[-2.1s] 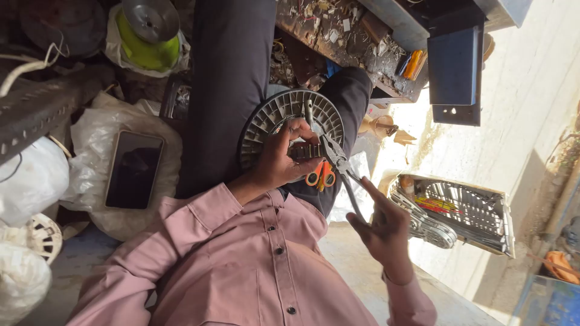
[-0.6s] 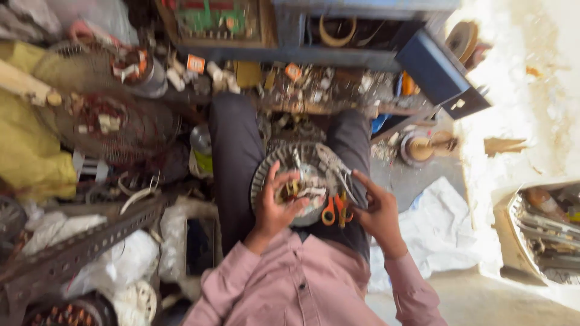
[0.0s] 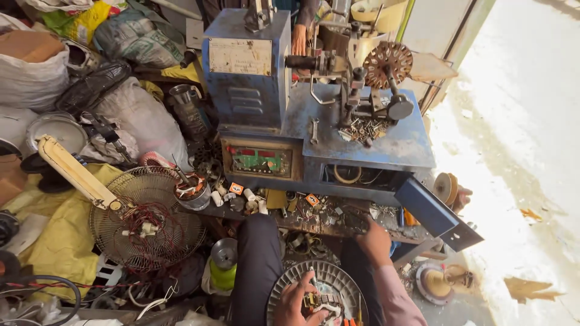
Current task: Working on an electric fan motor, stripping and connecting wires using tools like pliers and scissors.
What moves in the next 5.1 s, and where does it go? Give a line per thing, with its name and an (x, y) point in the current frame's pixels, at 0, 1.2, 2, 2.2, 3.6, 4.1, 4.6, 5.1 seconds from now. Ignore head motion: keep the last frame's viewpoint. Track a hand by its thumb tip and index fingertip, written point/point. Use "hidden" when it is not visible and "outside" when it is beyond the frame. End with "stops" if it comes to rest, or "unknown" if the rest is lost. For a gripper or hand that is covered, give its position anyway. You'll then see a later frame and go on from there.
metal pliers: (357, 220) (358, 202) stops
fan motor stator with shaft: (322, 302) (322, 294) stops
orange-handled scissors: (350, 321) (350, 321) (350, 321) (350, 321) (350, 321) (353, 316) (356, 310) (353, 310)
small tan paper strip: hidden hidden hidden hidden (319, 220) (342, 303) (321, 318) (312, 319)
left hand: (324, 310)/(309, 271) (332, 305)/(315, 264) (319, 285)/(307, 259) (297, 220)/(290, 213) (308, 233)/(309, 230) (335, 320)/(330, 312) (322, 318)/(324, 317) (313, 314)/(320, 313)
right hand: (351, 234)/(361, 215) (360, 230)/(373, 219) (370, 319)/(380, 300) (368, 321)/(382, 301) (387, 309)/(387, 304) (338, 314)/(338, 303) outside/(364, 320) (358, 320)/(363, 310)

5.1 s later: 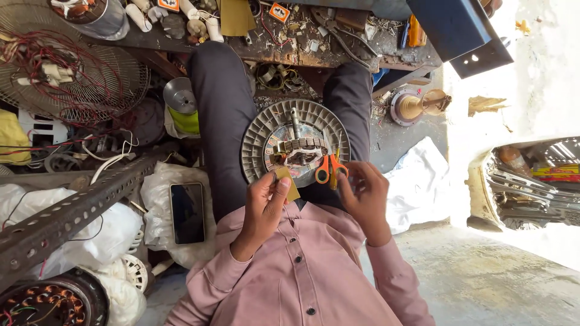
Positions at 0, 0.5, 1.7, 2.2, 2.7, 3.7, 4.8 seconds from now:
orange-handled scissors: (330, 166) (333, 168) (308, 222) (304, 221) (302, 218) (305, 214) (305, 212)
left hand: (287, 178)/(295, 175) (285, 181)/(287, 196) (282, 183)/(287, 182) (282, 183)/(287, 183) (280, 180)/(285, 183) stops
right hand: (336, 176)/(342, 166) (334, 177)/(338, 155) (312, 238)/(299, 212) (311, 240)/(297, 213) (309, 239)/(295, 213) (311, 234)/(299, 210) (311, 230)/(296, 206)

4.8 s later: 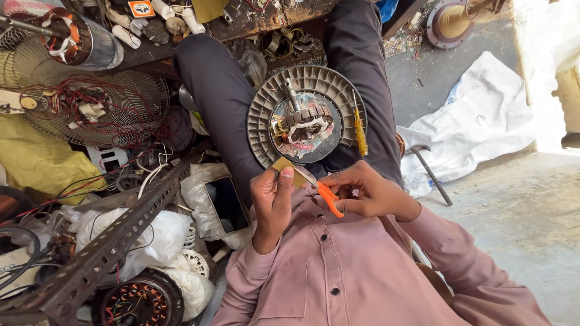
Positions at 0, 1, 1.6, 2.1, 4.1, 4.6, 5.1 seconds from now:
orange-handled scissors: (324, 192) (326, 192) (326, 191) (348, 152) (343, 132) stops
small tan paper strip: (288, 171) (298, 177) (303, 181) (299, 181) hidden hidden (261, 202)
left hand: (289, 169)/(298, 171) (297, 175)/(307, 177) (304, 179)/(313, 184) (298, 180)/(307, 185) unknown
right hand: (333, 209)/(313, 187) (332, 210)/(314, 183) (332, 207)/(316, 183) (347, 163)/(342, 141) unknown

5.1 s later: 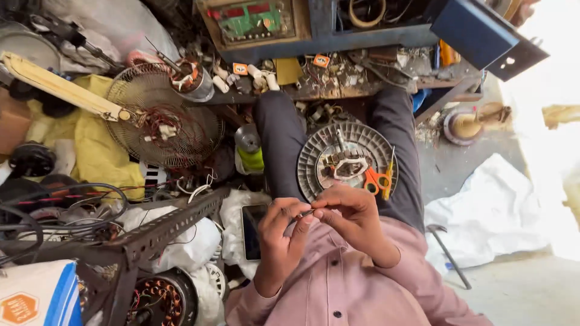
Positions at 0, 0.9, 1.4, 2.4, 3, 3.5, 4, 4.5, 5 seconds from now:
fan motor stator with shaft: (347, 166) (347, 166) (347, 166) (347, 166) (347, 166) (351, 191) (358, 192) stops
small tan paper strip: (308, 212) (314, 211) (319, 208) (319, 209) (322, 209) (370, 193) (368, 194) hidden hidden
left hand: (311, 214)/(307, 206) (318, 212)/(314, 204) (315, 214)/(288, 193) (319, 215)/(294, 200) (317, 212)/(295, 210) (354, 200)/(335, 183) (354, 198)/(340, 188) (355, 199)/(342, 188) (356, 200)/(347, 187)
right hand: (318, 214)/(316, 205) (322, 211)/(321, 208) (325, 208)/(325, 205) (327, 207)/(327, 205) (329, 210)/(329, 206) (374, 197)/(374, 194) (372, 198)/(373, 195) (374, 198)/(375, 194) (373, 191)/(375, 188)

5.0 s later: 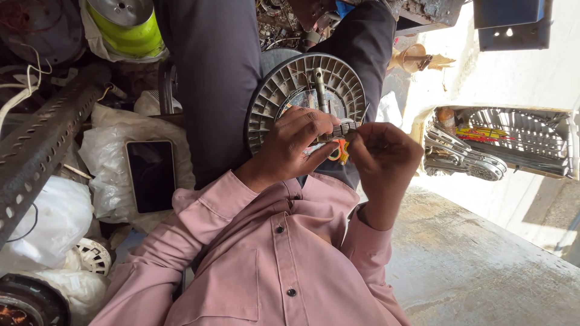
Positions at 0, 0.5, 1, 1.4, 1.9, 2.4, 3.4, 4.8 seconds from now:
fan motor stator with shaft: (332, 131) (334, 128) (342, 123) (331, 118) (329, 117) (326, 116) (333, 125) (292, 100)
yellow screwdriver: (344, 154) (344, 154) (344, 154) (344, 154) (358, 124) (371, 126) (330, 142) (345, 162)
left hand: (337, 145)/(332, 128) (342, 137)/(337, 110) (334, 124)/(326, 87) (324, 114)/(315, 76) (323, 120)/(308, 78) (322, 118)/(299, 77) (316, 108)/(327, 106) (257, 80)/(282, 81)
right hand: (357, 134)/(359, 130) (354, 122)/(357, 115) (366, 129)/(368, 111) (363, 145)/(364, 128) (332, 147)/(341, 141) (368, 149)/(376, 128) (337, 158)/(334, 135) (337, 161)/(354, 146)

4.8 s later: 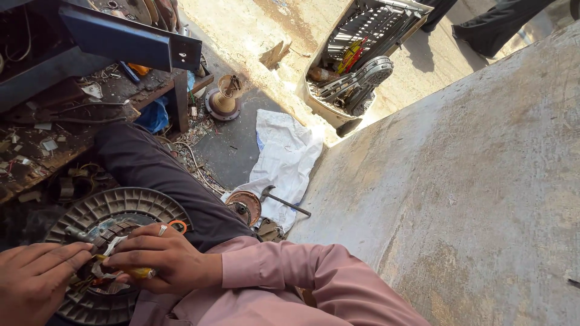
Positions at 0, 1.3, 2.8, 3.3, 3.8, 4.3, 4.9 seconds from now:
fan motor stator with shaft: (109, 251) (109, 269) (110, 268) (111, 268) (108, 262) (110, 268) (108, 261)
yellow screwdriver: (134, 271) (137, 272) (140, 266) (144, 258) (115, 273) (136, 261) (117, 275)
left hand: (67, 274)/(86, 251) (71, 286)/(84, 270) (87, 264)/(94, 265) (81, 263)/(96, 259) stops
right hand: (120, 282)/(111, 265) (116, 280)/(115, 271) (131, 271)/(129, 266) (126, 265)/(126, 266) (125, 284)/(125, 279) (134, 278)/(129, 277) (129, 279)/(124, 280)

